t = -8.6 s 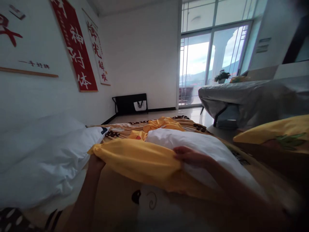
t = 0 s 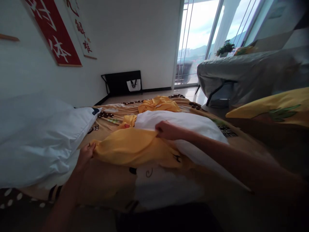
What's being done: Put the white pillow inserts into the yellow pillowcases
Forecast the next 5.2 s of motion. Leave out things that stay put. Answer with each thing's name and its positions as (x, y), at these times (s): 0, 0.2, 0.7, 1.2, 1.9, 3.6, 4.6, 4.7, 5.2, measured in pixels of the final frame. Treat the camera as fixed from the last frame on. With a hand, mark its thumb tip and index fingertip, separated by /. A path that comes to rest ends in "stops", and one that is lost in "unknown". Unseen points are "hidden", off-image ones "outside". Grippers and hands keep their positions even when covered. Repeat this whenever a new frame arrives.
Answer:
yellow pillowcase: (134, 147) (133, 141) (132, 153) (127, 147) (127, 154) (129, 138) (138, 138) stops
white pillow insert: (188, 129) (188, 129) (188, 129) (190, 134) (197, 130) (200, 140) (223, 139) stops
left hand: (95, 143)/(96, 145) (93, 146)/(93, 149) (139, 137)/(144, 132) (152, 141)/(148, 145) (137, 117)/(138, 114) (161, 128)/(163, 123) (132, 127)/(131, 126) (119, 117)/(117, 115) (124, 114)/(121, 116)
right hand: (160, 134)/(160, 134) (158, 127)/(156, 125) (156, 135)/(157, 141) (154, 116)/(154, 111) (150, 140)/(147, 134) (152, 128)/(152, 127) (150, 116)/(151, 120) (153, 112)/(152, 114) unknown

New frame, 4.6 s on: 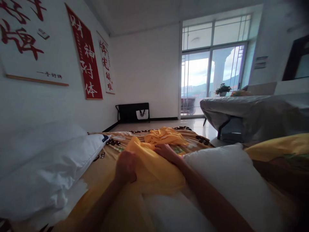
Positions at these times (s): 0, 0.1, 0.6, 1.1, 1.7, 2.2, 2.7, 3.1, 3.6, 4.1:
yellow pillowcase: (142, 173) (143, 170) (144, 171) (142, 152) (142, 168) (144, 167) (149, 175) (155, 173) (157, 176) (150, 174)
white pillow insert: (212, 187) (212, 187) (212, 187) (217, 176) (222, 187) stops
left hand: (137, 160)/(136, 158) (127, 148)/(125, 146) (132, 146)/(129, 147) unknown

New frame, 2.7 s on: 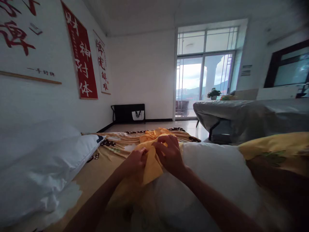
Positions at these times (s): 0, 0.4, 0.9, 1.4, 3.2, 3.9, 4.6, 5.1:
yellow pillowcase: (144, 174) (149, 172) (151, 175) (144, 172) (133, 160) (137, 168) (134, 174) (133, 177)
left hand: (150, 160)/(151, 156) (148, 159)/(147, 161) (145, 164)/(149, 170) (139, 149)/(133, 159) unknown
right hand: (156, 145)/(153, 146) (165, 159)/(165, 156) (154, 160)/(148, 169) (154, 169)/(154, 171) (158, 136)/(157, 139) (128, 140)/(130, 142) (128, 140)/(128, 143) (131, 148)/(130, 152)

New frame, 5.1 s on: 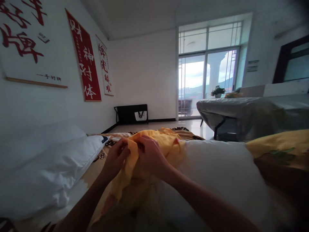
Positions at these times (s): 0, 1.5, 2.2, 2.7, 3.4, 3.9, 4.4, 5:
yellow pillowcase: (138, 173) (138, 162) (128, 150) (124, 152) (121, 161) (119, 175) (123, 177) (135, 173)
white pillow insert: (210, 177) (210, 177) (210, 177) (210, 177) (169, 161) (175, 162) (166, 142) (171, 147)
left hand: (132, 146)/(131, 147) (125, 139)/(122, 135) (104, 115)/(101, 114) (107, 125)/(98, 129) (111, 129)/(106, 127) (162, 185)/(160, 180) (183, 175)/(183, 170) (155, 148)/(152, 152)
right hand: (135, 147)/(135, 150) (154, 142)/(148, 134) (165, 142)/(169, 141) (177, 139)/(184, 141) (166, 144)/(164, 135) (190, 182)/(173, 174) (158, 151)/(153, 151) unknown

